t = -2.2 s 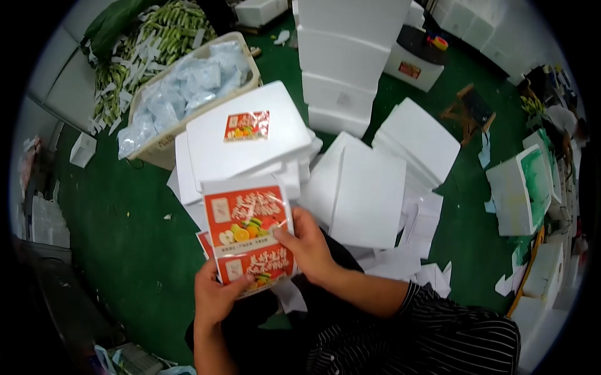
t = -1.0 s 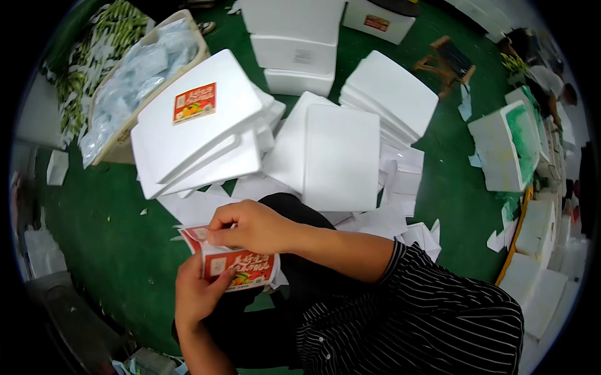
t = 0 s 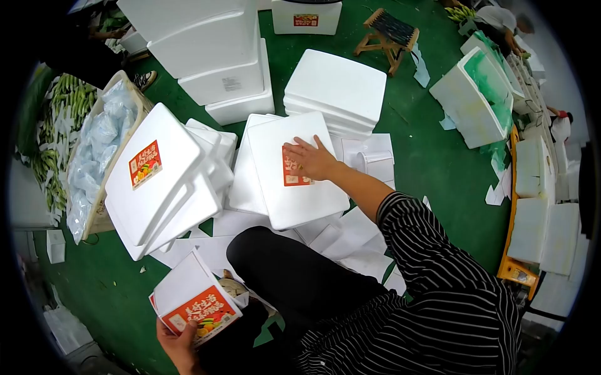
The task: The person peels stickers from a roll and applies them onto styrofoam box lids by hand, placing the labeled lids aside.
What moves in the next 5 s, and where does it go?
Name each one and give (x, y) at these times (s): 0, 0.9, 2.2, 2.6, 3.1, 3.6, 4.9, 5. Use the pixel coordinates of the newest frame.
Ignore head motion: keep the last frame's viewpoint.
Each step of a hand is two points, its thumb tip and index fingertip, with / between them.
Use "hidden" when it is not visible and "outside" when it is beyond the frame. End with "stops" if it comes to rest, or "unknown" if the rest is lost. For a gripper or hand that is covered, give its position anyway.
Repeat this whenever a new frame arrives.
strip of red stickers on white backing: (194, 300) (176, 306) (163, 305) (158, 297) (160, 299) (184, 292) (182, 276) (181, 276)
white styrofoam lid: (297, 171) (298, 170) (151, 162) stops
white styrofoam lid: hidden hidden (289, 177) (289, 177) (289, 177) (289, 177) (312, 159) (314, 158)
red fruit sticker: (297, 167) (302, 168) (148, 155) stops
red fruit sticker: (201, 316) (211, 306) (183, 297) (173, 271) (176, 280) (210, 230) (313, 164) (318, 161)
left hand: (191, 321)/(171, 303) (183, 326)/(169, 310) (157, 316)/(156, 310) (173, 314)/(167, 308) (182, 317)/(175, 312) (181, 315)/(173, 307) unknown
right hand: (295, 172)/(290, 150) (313, 182)/(335, 159) (190, 303)/(177, 279) (156, 279)/(150, 252) (167, 315)/(166, 309) (220, 203)/(221, 201) unknown

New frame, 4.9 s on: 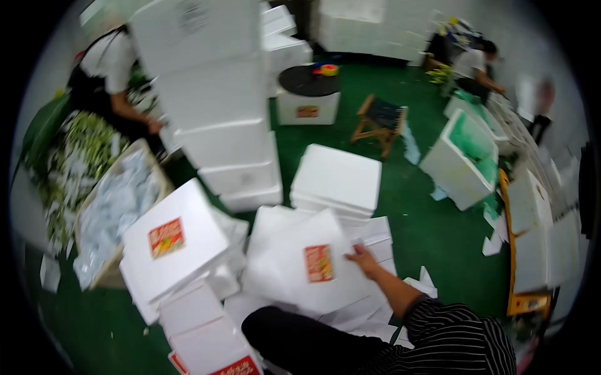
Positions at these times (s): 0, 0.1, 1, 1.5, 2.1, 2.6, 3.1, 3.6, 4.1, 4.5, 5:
strip of red stickers on white backing: (209, 344) (209, 344) (218, 349) (201, 339) (222, 347) (232, 333) (206, 345) (217, 350) (219, 349) outside outside
white styrofoam lid: (320, 250) (321, 249) (143, 245) (143, 245) (143, 245) (143, 245) (143, 245) (143, 245) (143, 245) (143, 245) hidden
white styrofoam lid: (263, 244) (263, 244) (263, 244) (263, 244) (263, 244) (263, 244) (263, 244) (263, 244) (279, 256) (288, 207) (148, 242)
red fruit sticker: (321, 254) (325, 251) (138, 240) (138, 240) (138, 240) (138, 240) (138, 240) (138, 240) (138, 240) (138, 240) hidden
red fruit sticker: hidden hidden (216, 333) (207, 337) (215, 352) (220, 345) (327, 200) (278, 260) (283, 253) (299, 199) (138, 237)
red fruit sticker: hidden hidden (237, 373) (241, 374) outside outside outside outside outside outside outside

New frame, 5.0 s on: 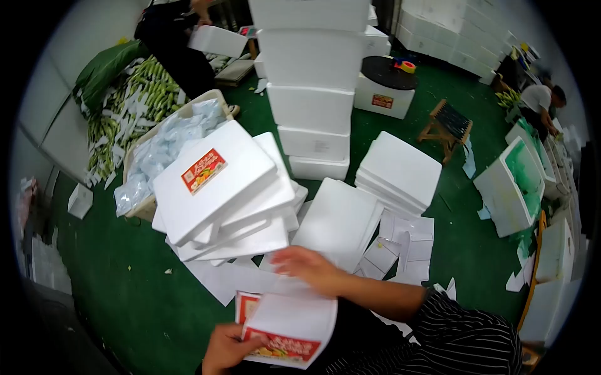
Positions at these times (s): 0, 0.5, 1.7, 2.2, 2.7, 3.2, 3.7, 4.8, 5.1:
strip of red stickers on white backing: (286, 328) (267, 291) (272, 289) (252, 282) (257, 277) (247, 283) (268, 294) (257, 313) (257, 299)
red fruit sticker: (280, 347) (264, 290) (268, 282) (252, 278) (249, 276) (246, 284) (284, 271) (340, 217) (351, 225)
left hand: (263, 340)/(263, 336) (268, 323)/(258, 304) (248, 310)/(253, 307) (249, 308)/(246, 310) (252, 313)/(248, 309) (258, 315)/(256, 313) (250, 318)/(247, 317) (232, 336)/(233, 330) (234, 325)/(232, 324)
right hand: (287, 259)/(280, 253) (294, 280)/(297, 250) (302, 283)/(299, 268) (269, 305)/(260, 295) (265, 310)/(262, 300) (263, 310)/(259, 303) (312, 250)/(305, 251) (356, 215)/(378, 212) (365, 229)/(377, 222)

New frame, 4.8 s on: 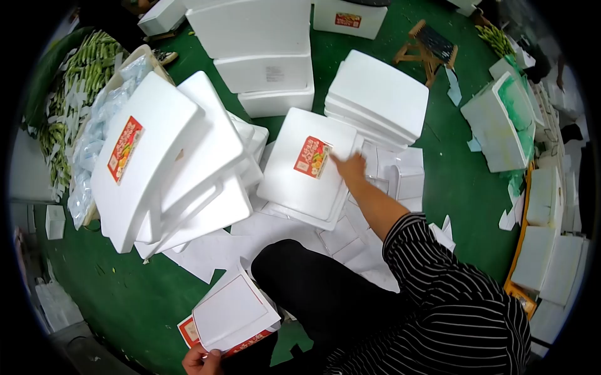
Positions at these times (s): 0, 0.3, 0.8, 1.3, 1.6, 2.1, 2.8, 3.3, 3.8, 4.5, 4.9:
strip of red stickers on white backing: (233, 314) (224, 305) (253, 319) (233, 331) (223, 333) (205, 320) (192, 299) (200, 323) (235, 335) (223, 324) (232, 322)
white styrofoam lid: (308, 161) (318, 170) (152, 82) (125, 167) (133, 154) (142, 147) stops
red fruit sticker: (313, 157) (327, 165) (158, 73) (121, 157) (133, 142) stops
red fruit sticker: hidden hidden hidden hidden hidden hidden (190, 273) (194, 311) (202, 315) (318, 155) (316, 169)
red fruit sticker: hidden hidden hidden hidden hidden hidden (215, 327) (234, 334) (251, 340) (234, 342) (246, 339)
left hand: (214, 350)/(213, 343) (208, 345)/(206, 344) (249, 355)/(245, 350) (238, 362)/(233, 356) (227, 362)/(222, 357) (190, 341)/(183, 333) (207, 338)/(190, 320) (222, 339)/(213, 332) (232, 344)/(218, 331) (214, 344)/(199, 330) (232, 342)/(213, 327)
right hand: (332, 153)/(359, 146) (345, 169)/(359, 158) (201, 124)/(211, 104) (111, 152)/(112, 125) (129, 131)/(144, 85) (239, 308)/(225, 263) (208, 290)/(217, 249) (219, 346)/(219, 337) (217, 329)/(217, 322) (331, 176)/(322, 168) (313, 173)/(314, 150)

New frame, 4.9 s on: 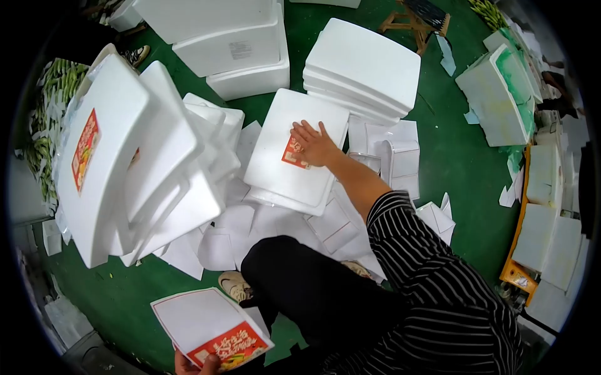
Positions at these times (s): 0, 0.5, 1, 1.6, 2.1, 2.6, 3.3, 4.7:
strip of red stickers on white backing: (212, 333) (188, 332) (220, 334) (176, 319) (166, 331) (175, 331) (187, 317) (211, 320)
white styrofoam lid: (297, 148) (315, 152) (105, 85) (101, 148) stops
red fruit sticker: (298, 150) (319, 153) (95, 85) (81, 149) stops
red fruit sticker: (228, 349) outside outside (163, 360) (141, 361) (146, 359) (173, 353) (293, 164)
left hand: (214, 354)/(194, 338) (194, 362)/(169, 342) (218, 358)/(211, 346) (190, 360)/(181, 345) (208, 347)/(189, 341) (211, 342)/(200, 346) (216, 336)/(205, 330) (213, 357)/(203, 351)
right hand: (294, 155)/(293, 130) (340, 162)/(347, 153) (77, 147)/(102, 110) (203, 328)/(197, 264) (195, 359)/(184, 346) (196, 352)/(193, 342) (216, 344)/(209, 331) (297, 168)/(299, 157)

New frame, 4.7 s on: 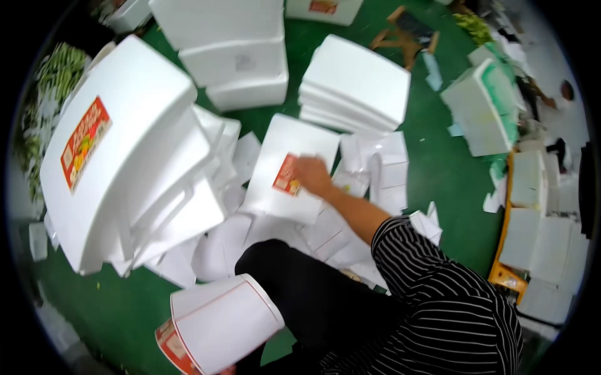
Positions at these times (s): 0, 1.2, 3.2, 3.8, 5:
strip of red stickers on white backing: (221, 326) hidden outside (441, 31) (462, 11)
red fruit sticker: (289, 175) hidden (298, 164) stops
wooden folding stool: (407, 34) (407, 34) (409, 21) (419, 54) (435, 69)

